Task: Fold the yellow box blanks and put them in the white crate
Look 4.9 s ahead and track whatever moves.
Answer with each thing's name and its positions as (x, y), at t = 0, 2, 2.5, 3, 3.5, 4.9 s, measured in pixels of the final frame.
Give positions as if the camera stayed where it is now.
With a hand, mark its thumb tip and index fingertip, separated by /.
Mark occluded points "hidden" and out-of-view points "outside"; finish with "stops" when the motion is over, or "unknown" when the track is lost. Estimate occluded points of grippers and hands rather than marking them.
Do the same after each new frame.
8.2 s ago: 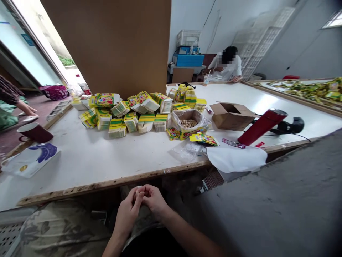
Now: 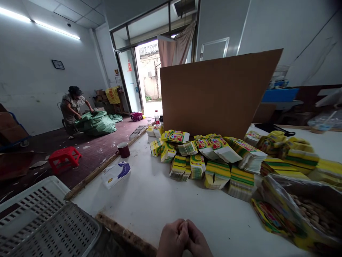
peanut: hidden hidden (178, 221) (179, 221) (177, 223) outside
left hand: (187, 223)/(184, 237) (183, 217)/(192, 228) (177, 217)/(183, 227) (178, 210)/(181, 220) (177, 210)/(180, 214) outside
right hand: (180, 229)/(182, 236) (183, 227)/(179, 228) (178, 226)/(176, 224) (182, 222)/(181, 217) (184, 219)/(182, 214) outside

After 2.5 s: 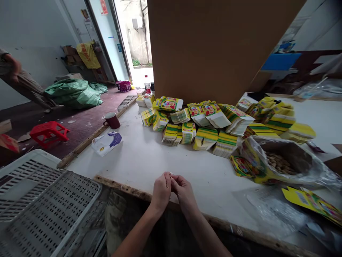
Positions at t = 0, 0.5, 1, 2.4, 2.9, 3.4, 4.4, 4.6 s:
peanut: (169, 175) (170, 175) (168, 176) outside hidden hidden hidden hidden
white plastic crate: (44, 207) (44, 207) (44, 207) (44, 207) (44, 207) hidden hidden (26, 241)
left hand: (168, 172)/(174, 179) (170, 168)/(172, 174) (169, 168)/(171, 170) (180, 202)/(204, 205) unknown
right hand: (169, 178)/(167, 177) (172, 175)/(171, 172) (174, 173)/(172, 170) (236, 222)/(233, 227) unknown

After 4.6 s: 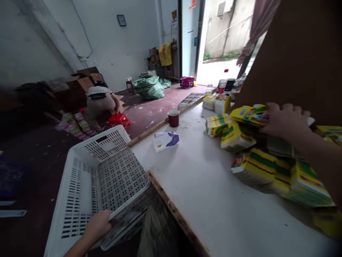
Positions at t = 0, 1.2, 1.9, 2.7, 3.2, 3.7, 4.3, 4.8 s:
white plastic crate: (102, 189) (102, 194) (152, 235) stops
stack of yellow box blanks: (259, 116) (211, 159) (224, 180) (320, 223) (305, 240) (283, 240) (212, 200) (220, 234)
left hand: (114, 218)/(113, 222) (125, 239)/(126, 225) (220, 183)/(214, 173) (308, 242)/(267, 191) (321, 249)/(285, 216) (275, 208)/(284, 217) (209, 184)/(214, 177) (219, 209)/(219, 199)
right hand: (253, 123)/(272, 103) (222, 173)/(224, 145) (235, 205)/(237, 168) outside/(299, 235) unknown

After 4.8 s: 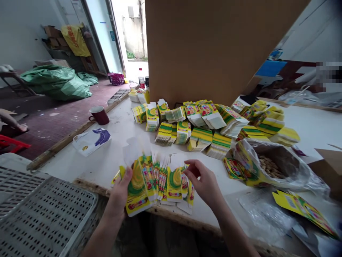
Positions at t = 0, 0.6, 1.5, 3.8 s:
stack of yellow box blanks: (139, 183) (145, 176) (163, 189) (126, 165)
left hand: (133, 167)/(138, 163) (152, 176)/(139, 167) (163, 181)/(157, 169) (114, 152)/(122, 148)
right hand: (184, 171)/(184, 166) (159, 181)/(153, 182) (167, 187)/(172, 189) (175, 200)/(182, 205)

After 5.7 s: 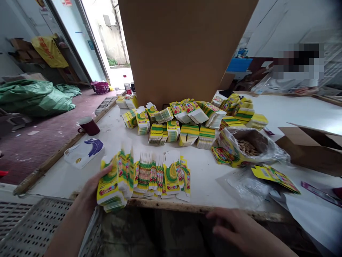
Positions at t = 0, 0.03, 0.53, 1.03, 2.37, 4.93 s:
stack of yellow box blanks: (116, 181) (118, 181) (122, 178) (144, 175) (156, 164) (153, 166)
left hand: (116, 168)/(123, 168) (119, 167)/(126, 168) (126, 166)/(128, 170) (143, 165)/(147, 167) (156, 181)/(133, 153) (150, 160)/(150, 156)
right hand: (217, 226)/(208, 221) (211, 215)/(203, 210) (181, 172)/(185, 167) (164, 173)/(169, 162) (179, 157)/(160, 145) (161, 161)/(151, 157)

